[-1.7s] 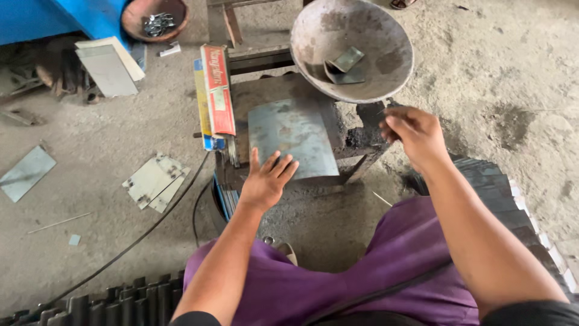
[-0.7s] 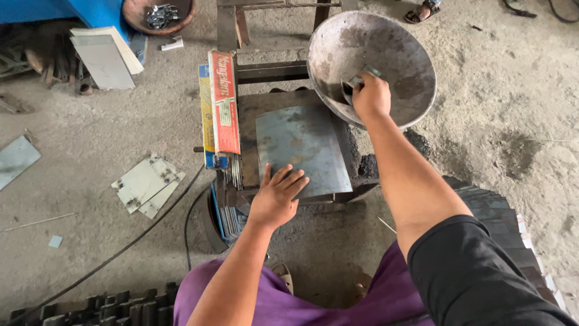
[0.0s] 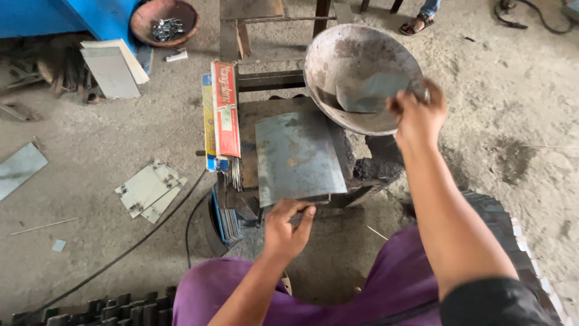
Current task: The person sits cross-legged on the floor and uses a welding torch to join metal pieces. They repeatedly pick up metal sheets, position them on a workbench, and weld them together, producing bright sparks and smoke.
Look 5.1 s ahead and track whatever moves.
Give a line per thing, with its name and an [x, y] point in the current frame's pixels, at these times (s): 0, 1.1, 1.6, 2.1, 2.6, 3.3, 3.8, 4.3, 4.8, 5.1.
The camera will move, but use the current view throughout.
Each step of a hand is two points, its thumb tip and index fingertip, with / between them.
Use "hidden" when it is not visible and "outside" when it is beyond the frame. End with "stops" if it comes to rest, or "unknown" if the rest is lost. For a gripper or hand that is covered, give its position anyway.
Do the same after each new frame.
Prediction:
small rectangular metal strip: [391, 86] [304, 188] [305, 190] [303, 189] [301, 189] stops
black welding electrode holder with rod and cable: hidden [520, 284] [531, 253] [576, 199] [447, 221] [413, 216] [411, 218] [411, 217] [405, 217] [399, 218]
left hand: [312, 209]/[309, 205] [302, 193]/[305, 188] [303, 194]/[306, 187] [300, 192]/[304, 186] [299, 193]/[301, 186] stops
right hand: [403, 96]/[425, 79] [497, 259]/[512, 261] [546, 243]/[536, 234] [575, 181]/outside [415, 232]/[450, 204] [383, 230]/[426, 194] [383, 232]/[421, 193] [384, 232]/[421, 194] [380, 232]/[422, 194] [375, 234]/[411, 193]

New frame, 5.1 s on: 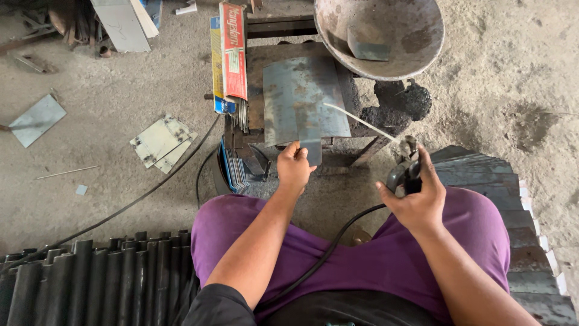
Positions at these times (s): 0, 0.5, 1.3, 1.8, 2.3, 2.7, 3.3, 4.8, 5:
black welding electrode holder with rod and cable: [406, 168] [396, 172] [394, 173] [402, 168] [401, 167] [402, 167] [405, 163] [410, 159] [411, 157]
right hand: [381, 185]/[421, 144] [372, 186]/[410, 147] [373, 187]/[402, 148] [376, 183]/[419, 147] [376, 182]/[418, 145] [376, 182]/[406, 147] [378, 180]/[414, 144] [384, 175]/[402, 150] [384, 174]/[406, 146]

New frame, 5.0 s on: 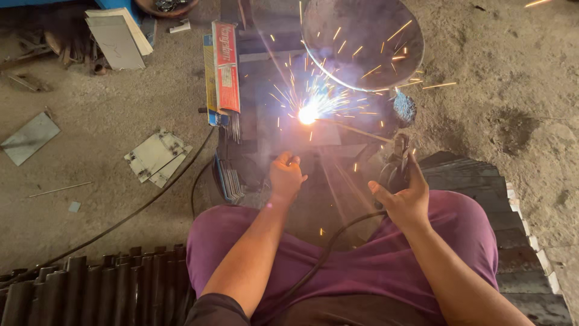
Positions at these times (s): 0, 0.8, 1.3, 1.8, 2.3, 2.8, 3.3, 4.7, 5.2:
black welding electrode holder with rod and cable: [396, 166] [408, 160] [304, 220] [282, 224] [281, 224] [281, 221] [284, 215] [287, 207] [422, 136]
left hand: [297, 159]/[293, 152] [299, 158]/[295, 160] [310, 163]/[303, 167] [312, 158]/[312, 165] [314, 162]/[314, 162] [315, 156]/[309, 145] [318, 156]/[315, 166] [317, 161]/[309, 155] [312, 165]/[306, 174]
right hand: [372, 183]/[392, 155] [384, 174]/[406, 147] [313, 233]/[303, 209] [294, 242]/[278, 215] [298, 242]/[278, 216] [296, 239]/[276, 210] [294, 234]/[280, 201] [296, 234]/[284, 195] [402, 150]/[417, 133]

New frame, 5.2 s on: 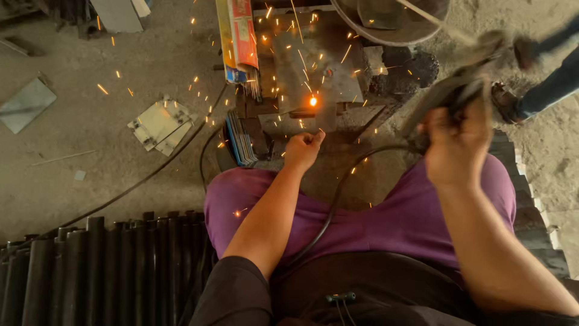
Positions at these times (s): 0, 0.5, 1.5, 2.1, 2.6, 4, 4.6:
black welding electrode holder with rod and cable: [454, 91] [429, 142] [419, 141] [417, 142] [420, 143] [423, 143] [443, 116]
left hand: [323, 134]/[315, 145] [320, 134]/[304, 143] [319, 135]/[299, 144] [318, 135]/[299, 141] [320, 137]/[301, 145] [322, 137]/[301, 146] [328, 141]/[313, 156]
right hand: [432, 107]/[448, 88] [408, 153]/[431, 127] [401, 154]/[415, 127] [401, 157]/[414, 130] [403, 157]/[416, 131] [406, 155]/[417, 131] [427, 137]/[451, 101]

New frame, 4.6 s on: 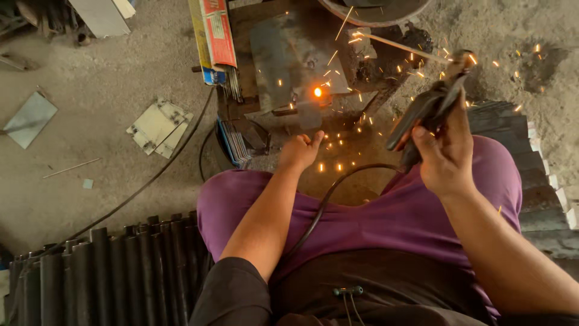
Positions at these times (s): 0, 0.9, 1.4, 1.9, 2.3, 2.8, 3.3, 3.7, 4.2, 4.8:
black welding electrode holder with rod and cable: [434, 104] [289, 155] [295, 149] [295, 147] [293, 145] [294, 144] [294, 142] [297, 141] [295, 146] [304, 165]
left hand: [324, 132]/[310, 147] [350, 155]/[344, 149] [350, 159]/[348, 150] [350, 160]/[351, 142] [349, 155]/[352, 139] [350, 157]/[353, 143] [349, 156]/[352, 138] [346, 154]/[350, 136] [349, 155]/[351, 141] [347, 162]/[341, 140]
right hand: [417, 130]/[444, 86] [298, 166]/[289, 147] [308, 164]/[301, 140] [306, 162]/[300, 139] [302, 159]/[298, 136] [304, 161]/[298, 135] [304, 159]/[299, 132] [310, 157]/[304, 132] [301, 160]/[299, 133] [307, 180]/[304, 152]

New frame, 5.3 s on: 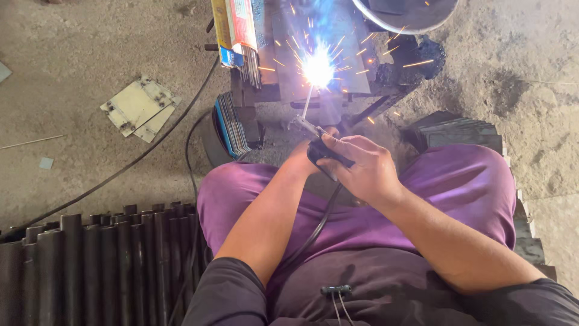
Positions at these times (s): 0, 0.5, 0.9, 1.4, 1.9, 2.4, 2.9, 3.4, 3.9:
black welding electrode holder with rod and cable: [323, 149] [322, 147] [323, 146] [322, 145] [323, 145] [325, 143] [434, 90] [398, 111] hidden
left hand: [339, 157]/[334, 140] [335, 157]/[335, 147] [333, 160]/[333, 145] [333, 148]/[340, 141] [331, 146]/[336, 140] [328, 155]/[330, 139] [327, 158]/[320, 132] [318, 153]/[309, 123] [313, 151]/[304, 123]
right hand: [321, 164]/[324, 135] [323, 161]/[326, 135] [323, 161]/[327, 135] [321, 162]/[326, 137] [330, 159]/[328, 141] [322, 162]/[326, 136] [435, 96]/[440, 77] [379, 125]/[398, 103] [377, 126]/[394, 100]

